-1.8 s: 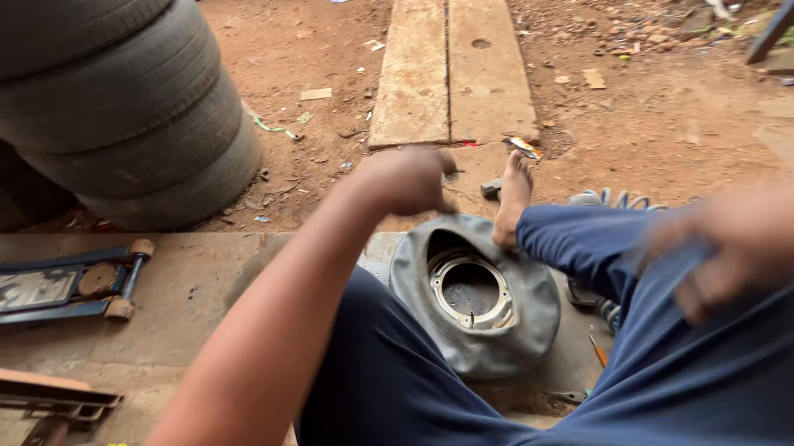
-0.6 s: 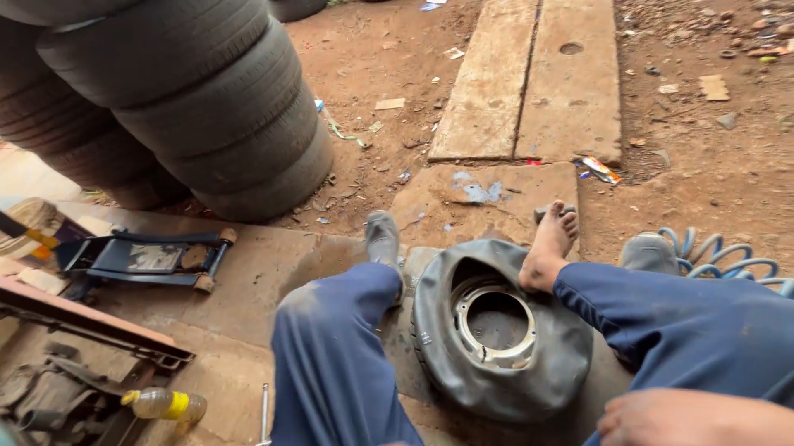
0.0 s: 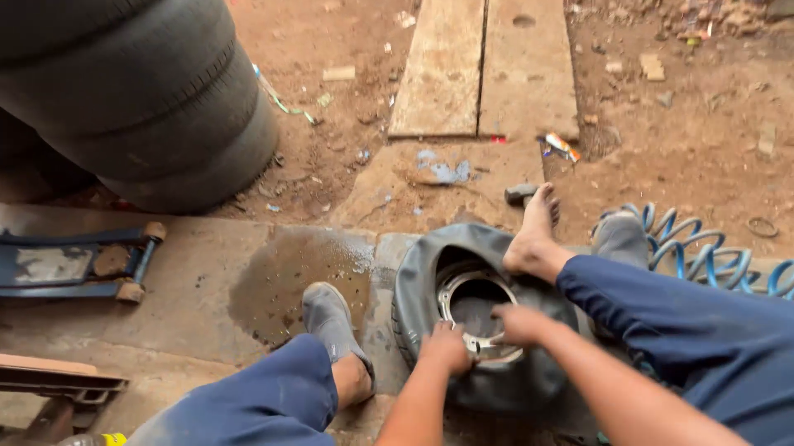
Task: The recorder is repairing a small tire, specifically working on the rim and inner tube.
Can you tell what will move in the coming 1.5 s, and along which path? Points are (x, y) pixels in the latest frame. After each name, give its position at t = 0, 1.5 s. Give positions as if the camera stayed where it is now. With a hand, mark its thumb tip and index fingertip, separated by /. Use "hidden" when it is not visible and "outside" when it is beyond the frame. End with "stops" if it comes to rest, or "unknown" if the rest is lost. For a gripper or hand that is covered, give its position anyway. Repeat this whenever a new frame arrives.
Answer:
left hand: (471, 349)/(456, 318) (452, 351)/(460, 337)

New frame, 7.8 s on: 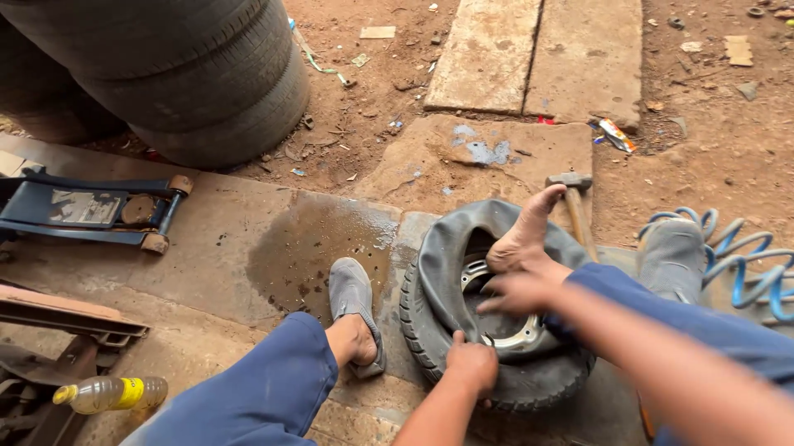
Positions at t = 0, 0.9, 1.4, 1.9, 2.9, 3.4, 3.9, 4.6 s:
gray rubber inner tube: (490, 282) (495, 263) (496, 256) (500, 263) (506, 256) (498, 260) (501, 262) (503, 268)
small black tire with metal rim: (496, 310) (504, 301) (509, 304) (515, 309) (494, 298) (498, 315) stops
left hand: (485, 400)/(482, 371) (496, 390)/(496, 359) (494, 383)/(496, 355) (498, 383)/(498, 357) (527, 324)/(510, 305) (524, 310)/(510, 308) (517, 316)/(511, 310) (537, 341)/(532, 333)
right hand: (470, 317)/(479, 297) (469, 306)/(479, 296) (465, 309)/(468, 311) (463, 316)/(465, 327) (581, 303)/(583, 267) (538, 259)/(562, 235) (542, 326)/(601, 280) (561, 327)/(610, 284)

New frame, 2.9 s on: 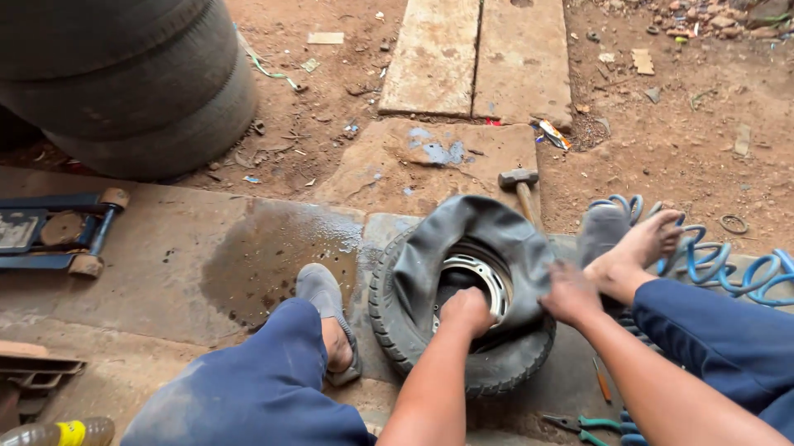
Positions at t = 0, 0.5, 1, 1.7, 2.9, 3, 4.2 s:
gray rubber inner tube: (471, 263) (464, 267) (466, 269) (468, 274) (479, 285) (484, 276) (457, 283)
small black tire with metal rim: (463, 304) (466, 320) (462, 324) (462, 323) (471, 316) (471, 307) (470, 316)
left hand: (496, 325)/(478, 309) (490, 313)/(476, 313) (484, 320)/(478, 315) (504, 343)/(498, 335) (518, 391)/(492, 340) (515, 388)/(489, 329) (510, 339)/(495, 338)
right hand: (541, 304)/(540, 270) (501, 264)/(520, 241) (508, 328)/(557, 280) (525, 327)/(565, 284) (520, 344)/(504, 329) (524, 340)/(510, 325) (497, 278)/(482, 263)

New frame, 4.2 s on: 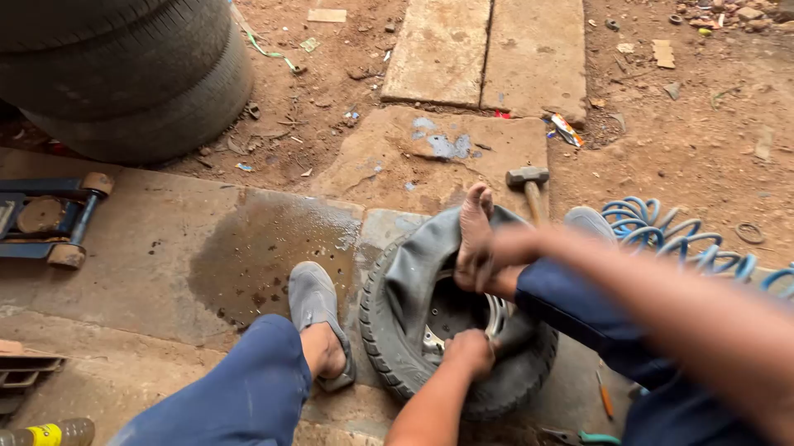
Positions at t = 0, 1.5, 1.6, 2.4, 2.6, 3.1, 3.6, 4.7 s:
gray rubber inner tube: (447, 285) (435, 288) (435, 287) (448, 288) (446, 281) (449, 274) (449, 277) (474, 264)
small black tire with metal rim: (459, 320) (450, 323) (449, 320) (458, 323) (453, 315) (455, 316) (452, 315) (497, 324)
left hand: (500, 346)/(484, 343) (483, 417)/(469, 378) (482, 412)/(469, 376) (485, 425)/(467, 390) (481, 418)/(464, 381) (440, 390)/(431, 344) (399, 391)/(420, 360) (492, 355)/(486, 350)
right hand: (489, 285)/(473, 267) (486, 360)/(484, 357) (484, 362)/(485, 358) (488, 383)/(487, 376) (477, 391)/(475, 384) (481, 381)/(478, 365) (449, 410)/(452, 357) (508, 327)/(505, 317)

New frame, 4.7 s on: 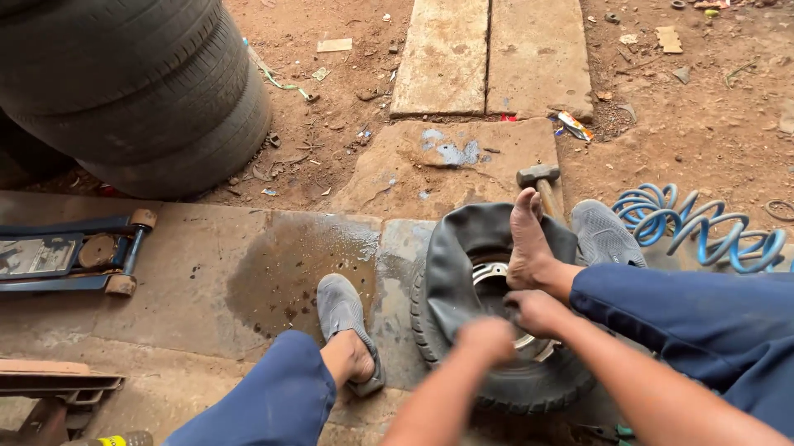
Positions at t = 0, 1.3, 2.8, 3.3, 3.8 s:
left hand: (501, 345)/(496, 341) (459, 393)/(464, 369) (461, 395)/(484, 342) (464, 391)/(473, 359) (466, 396)/(486, 360)
right hand: (517, 318)/(514, 308) (470, 330)/(476, 320) (491, 364)/(497, 359) (491, 377)/(504, 367) (505, 394)/(509, 369)

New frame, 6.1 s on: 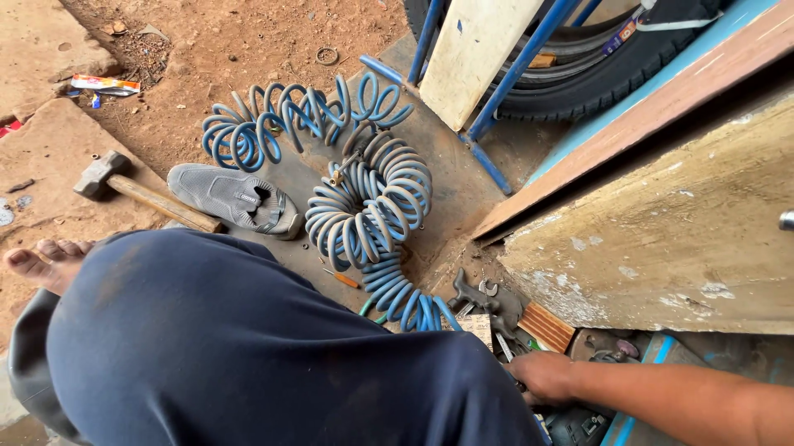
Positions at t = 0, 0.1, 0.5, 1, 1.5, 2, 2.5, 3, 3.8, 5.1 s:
gray rubber inner tube: hidden hidden hidden hidden (92, 379) (101, 371) (104, 372) (107, 334) (138, 331) (244, 424)
small black tire with metal rim: hidden hidden hidden hidden (196, 370) (195, 379) (191, 374) (199, 354) (224, 360) (238, 370)
right hand: (510, 406)/(495, 378) (509, 404)/(493, 375) (516, 411)/(506, 397) (502, 386)/(490, 372) (113, 337)/(96, 269) (278, 444)/(253, 412) outside/(250, 423) (285, 417)/(250, 395) (221, 445)/(223, 394) (248, 320)/(239, 256)

